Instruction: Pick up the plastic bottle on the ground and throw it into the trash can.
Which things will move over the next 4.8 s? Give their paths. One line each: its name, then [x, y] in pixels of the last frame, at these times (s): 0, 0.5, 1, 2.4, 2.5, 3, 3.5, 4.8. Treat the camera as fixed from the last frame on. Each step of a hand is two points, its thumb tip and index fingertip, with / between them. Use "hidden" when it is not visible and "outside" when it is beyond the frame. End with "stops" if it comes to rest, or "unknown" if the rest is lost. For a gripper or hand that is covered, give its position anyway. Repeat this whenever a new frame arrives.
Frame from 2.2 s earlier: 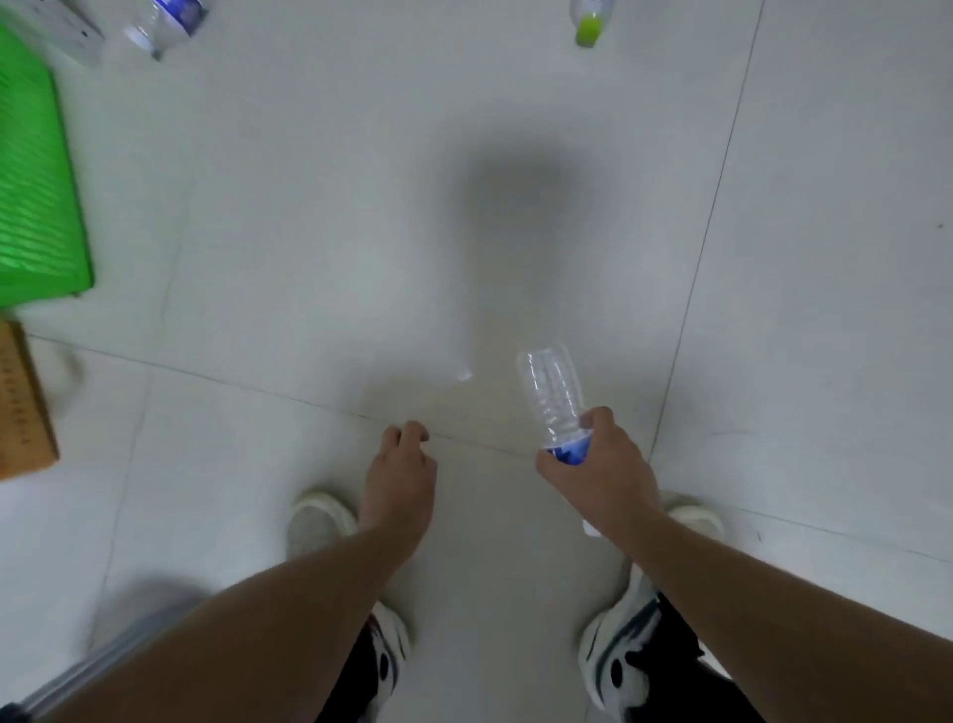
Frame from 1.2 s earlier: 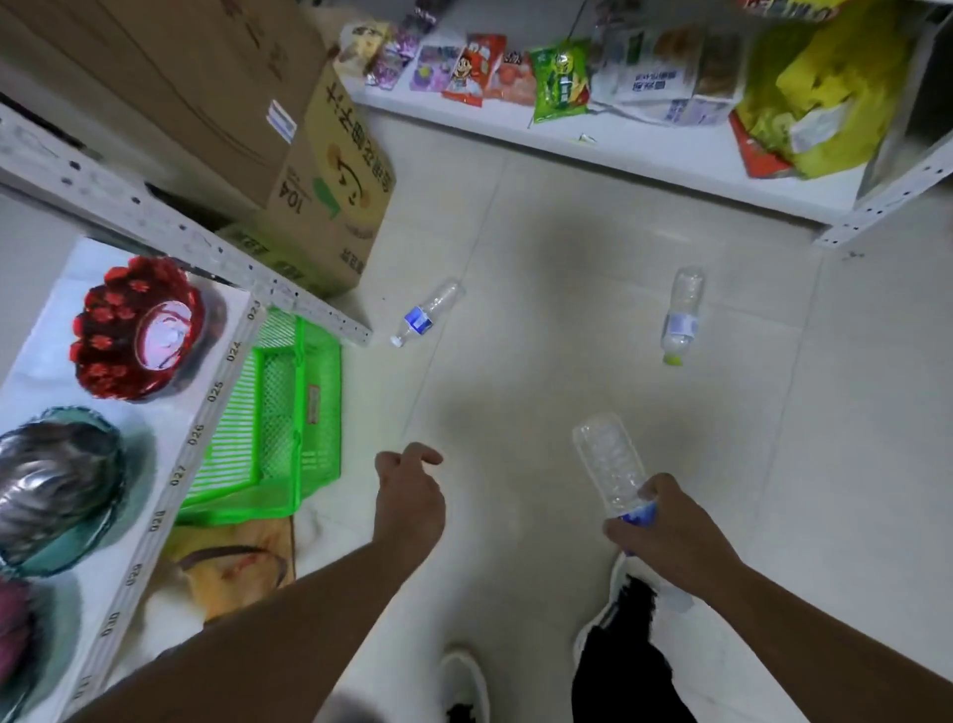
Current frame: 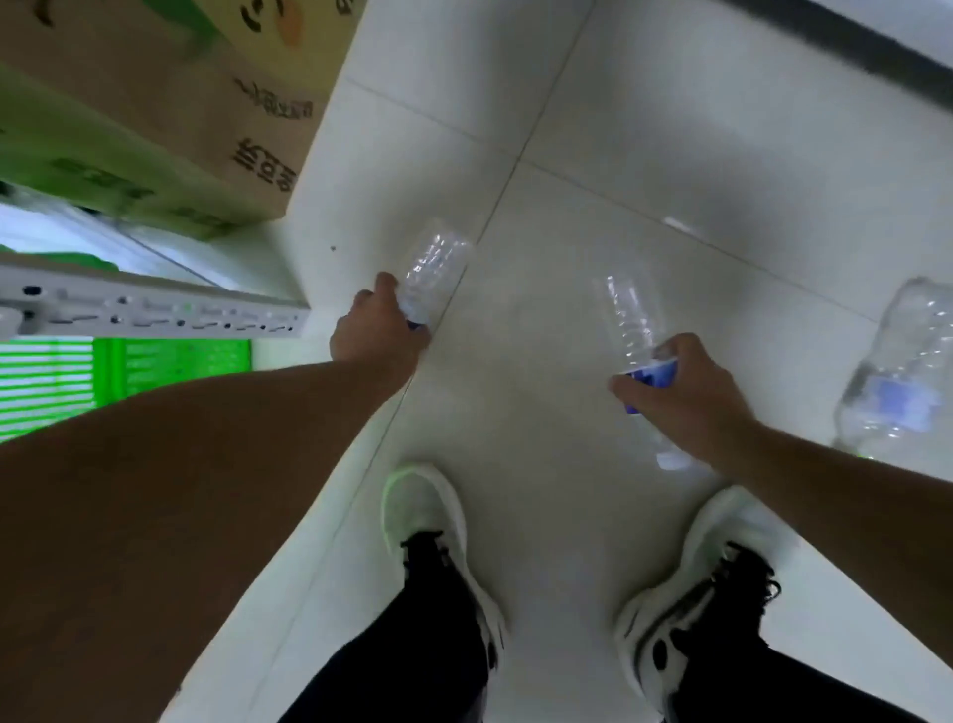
clear bottle with dark blue label and white cap: [646, 368] [739, 480] outside outside outside outside outside outside
clear bottle with dark blue label and white cap: [421, 291] [190, 544] outside outside outside outside outside outside
left hand: [423, 332]/[395, 296] [276, 626]/[146, 529] outside outside outside outside outside unknown
right hand: [611, 378]/[654, 356] [634, 532]/[707, 401] outside outside outside outside outside unknown

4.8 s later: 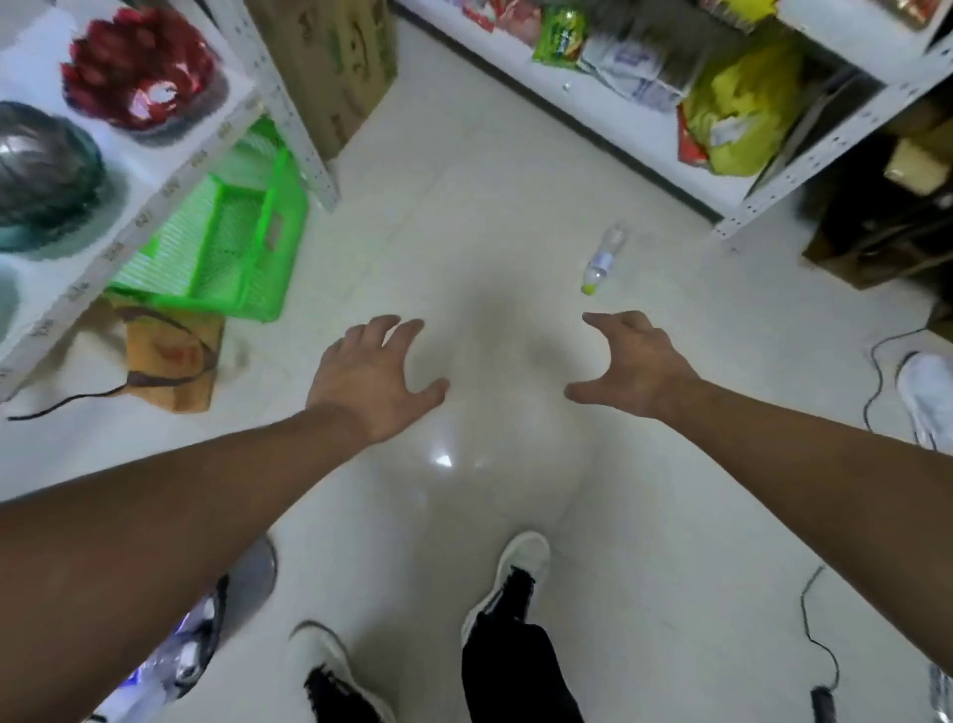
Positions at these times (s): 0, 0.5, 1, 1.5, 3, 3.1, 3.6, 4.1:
clear bottle with pale label and green cap: [603, 259] [603, 259] [603, 259] [603, 259] [519, 371] [465, 487] outside [14, 620]
left hand: [448, 380]/[417, 318] [636, 313]/[604, 267] [629, 248]/[602, 223] [623, 259]/[592, 234] [533, 441]/[446, 402] [480, 580]/[385, 536] outside outside
right hand: [563, 391]/[587, 311] [718, 358]/[744, 292] [700, 265]/[719, 224] [642, 244]/[629, 204] [608, 347]/[524, 300] [555, 475]/[468, 412] outside/[132, 656] outside/[55, 577]

